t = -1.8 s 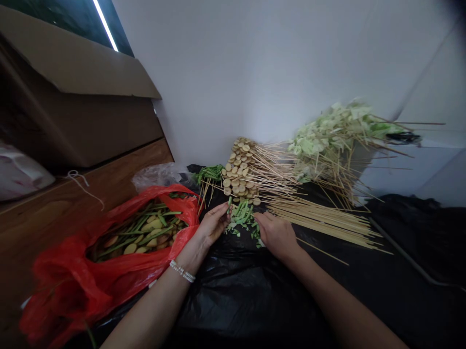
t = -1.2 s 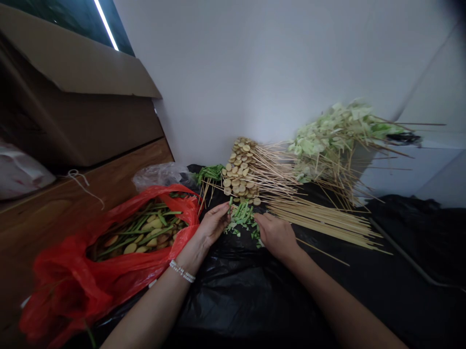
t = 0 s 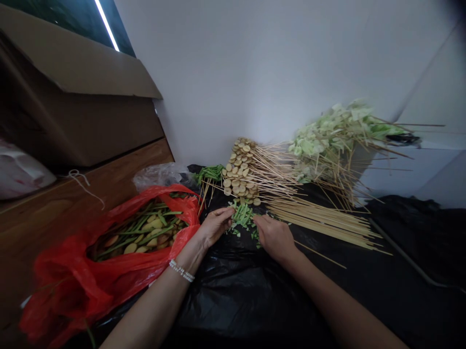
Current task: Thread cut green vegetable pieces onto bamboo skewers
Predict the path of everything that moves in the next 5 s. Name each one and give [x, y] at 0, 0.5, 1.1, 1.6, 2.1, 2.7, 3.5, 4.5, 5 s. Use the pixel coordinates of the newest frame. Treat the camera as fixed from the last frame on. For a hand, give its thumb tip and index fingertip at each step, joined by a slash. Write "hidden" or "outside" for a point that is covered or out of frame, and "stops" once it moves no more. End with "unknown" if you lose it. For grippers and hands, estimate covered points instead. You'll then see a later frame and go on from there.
cut green stem piece: [235, 208] [243, 201] [241, 203] [236, 206] hidden hidden hidden hidden hidden
cut green stem piece: hidden hidden [239, 221] [229, 203] [229, 204] [231, 204] [232, 204] [235, 208] [236, 201]
left hand: [235, 211]/[233, 210] [243, 220]/[245, 217] [242, 226]/[245, 221] [231, 207]/[230, 204] [229, 207]/[229, 203] [231, 208]/[229, 205] [229, 209]/[229, 203] [235, 209]/[232, 209] [234, 207]/[234, 205]
right hand: [258, 223]/[253, 223] [264, 215]/[259, 214] [262, 218]/[257, 215] [261, 220]/[255, 217] [259, 222]/[253, 220] [259, 223]/[253, 222] [258, 224]/[253, 224] [257, 223]/[252, 224] [261, 216]/[256, 216]

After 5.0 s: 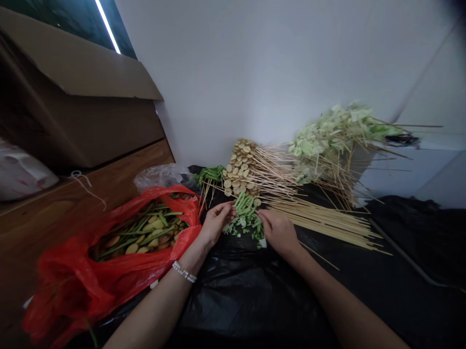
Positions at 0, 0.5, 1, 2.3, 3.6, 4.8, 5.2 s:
bamboo skewer with green stem pieces: [288, 234] [290, 233] [288, 233] [288, 237] [273, 226] stops
cut green stem piece: hidden [238, 221] [230, 204] [231, 206] [223, 198] stops
left hand: [235, 208]/[235, 205] [242, 225]/[243, 224] [233, 208]/[232, 205] [232, 208]/[230, 206] [229, 205]/[225, 206] stops
right hand: [262, 216]/[257, 216] [263, 215]/[258, 215] [260, 219]/[255, 219] [258, 223]/[254, 224] [259, 221]/[254, 221] [259, 222]/[253, 222] [257, 223]/[252, 226]

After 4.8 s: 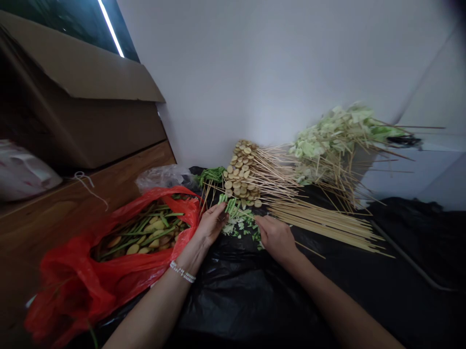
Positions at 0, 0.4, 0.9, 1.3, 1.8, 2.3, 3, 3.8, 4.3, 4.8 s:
bamboo skewer with green stem pieces: [273, 229] [272, 231] [272, 230] [270, 228] [255, 213] [245, 189] [219, 195] stops
cut green stem piece: [222, 200] [222, 201] [223, 200] [221, 199] [206, 195] [209, 151] hidden hidden hidden hidden
left hand: [225, 204]/[223, 205] [226, 205]/[225, 205] [224, 203]/[222, 203] [235, 208]/[231, 212] [225, 202]/[222, 205] [229, 205]/[233, 205] [222, 205]/[221, 202] [240, 212]/[239, 207] [241, 219]/[245, 215] [244, 224]/[242, 225]
right hand: [259, 223]/[253, 223] [257, 224]/[252, 227] [258, 224]/[252, 227] [257, 222]/[251, 222] [277, 221]/[273, 224] [253, 202]/[252, 210] [225, 193]/[220, 192] [283, 207]/[279, 208] [291, 216]/[289, 217] [291, 215]/[286, 213]

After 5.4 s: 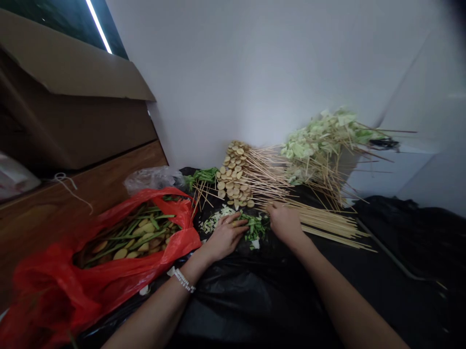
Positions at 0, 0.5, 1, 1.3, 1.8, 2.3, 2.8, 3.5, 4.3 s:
bamboo skewer: [303, 225] [298, 225] [298, 227] [300, 227] [285, 230] [285, 230] [297, 227] [286, 217] [288, 226]
left hand: [243, 234]/[252, 230] [226, 215]/[230, 211] [227, 214]/[229, 214] [229, 215]/[231, 214] [230, 213]/[229, 209] [229, 212]/[229, 208] [238, 223]/[241, 223] [233, 217]/[235, 217] [244, 242]/[243, 236]
right hand: [274, 215]/[269, 214] [269, 217]/[263, 216] [267, 220]/[265, 221] [268, 219]/[267, 220] [256, 220]/[248, 214] [255, 218]/[249, 213] [264, 212]/[262, 212] [257, 205]/[251, 203] [249, 215]/[256, 212]

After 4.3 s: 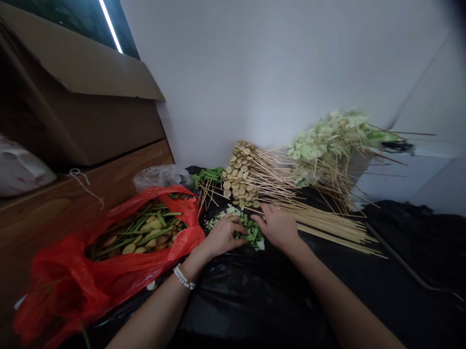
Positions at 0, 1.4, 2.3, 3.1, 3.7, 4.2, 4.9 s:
bamboo skewer: [295, 228] [288, 234] [288, 237] [285, 243] [285, 231] [286, 230] [281, 230]
cut green stem piece: [241, 233] [231, 206] [232, 210] [242, 219] [249, 208] [249, 209] [246, 215]
cut green stem piece: hidden hidden hidden hidden [237, 220] [231, 211] [226, 203]
left hand: [249, 242]/[249, 236] [232, 209]/[234, 208] [232, 211]/[234, 210] [242, 220]/[242, 218] [240, 222]/[241, 220] [235, 214]/[234, 214] [227, 207]/[226, 204]
right hand: [255, 215]/[262, 212] [259, 224]/[250, 214] [260, 228]/[249, 217] [252, 227]/[246, 224] [263, 220]/[254, 209] [261, 219]/[255, 213] [259, 224]/[251, 216]

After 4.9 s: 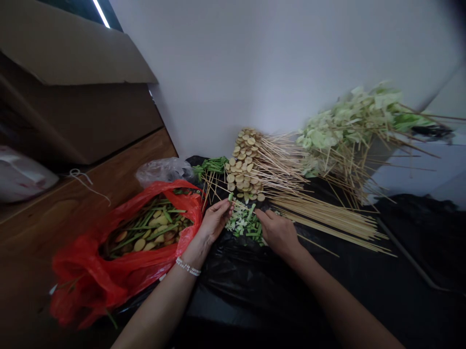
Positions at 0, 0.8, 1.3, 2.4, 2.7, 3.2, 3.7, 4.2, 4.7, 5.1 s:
bamboo skewer: [286, 228] [286, 229] [286, 229] [286, 236] [296, 227] [294, 228] [293, 227] [292, 227] [287, 228] [286, 227]
cut green stem piece: [250, 211] [250, 212] [251, 212] [249, 215] [264, 201] [260, 204] [258, 205] [257, 206] [252, 210] [251, 211]
cut green stem piece: [230, 199] [229, 199] [231, 200] [243, 211] [258, 198] [254, 201] [252, 201] [251, 202] [247, 206] [246, 207]
cut green stem piece: hidden hidden hidden hidden hidden hidden [247, 219] [236, 206] [233, 201] [232, 200]
left hand: [231, 204]/[230, 200] [229, 202]/[227, 200] [229, 203]/[228, 202] [242, 213]/[241, 211] [246, 213]/[249, 209] [247, 218]/[251, 216] [251, 224]/[256, 220] [239, 212]/[236, 203] [232, 204]/[232, 200] [232, 203]/[231, 200]
right hand: [263, 220]/[255, 212] [263, 222]/[255, 214] [262, 222]/[255, 215] [261, 225]/[252, 219] [273, 213]/[267, 206] [270, 213]/[264, 206] [268, 214]/[263, 209] [268, 215]/[262, 209] [264, 220]/[257, 213] [264, 220]/[256, 213]

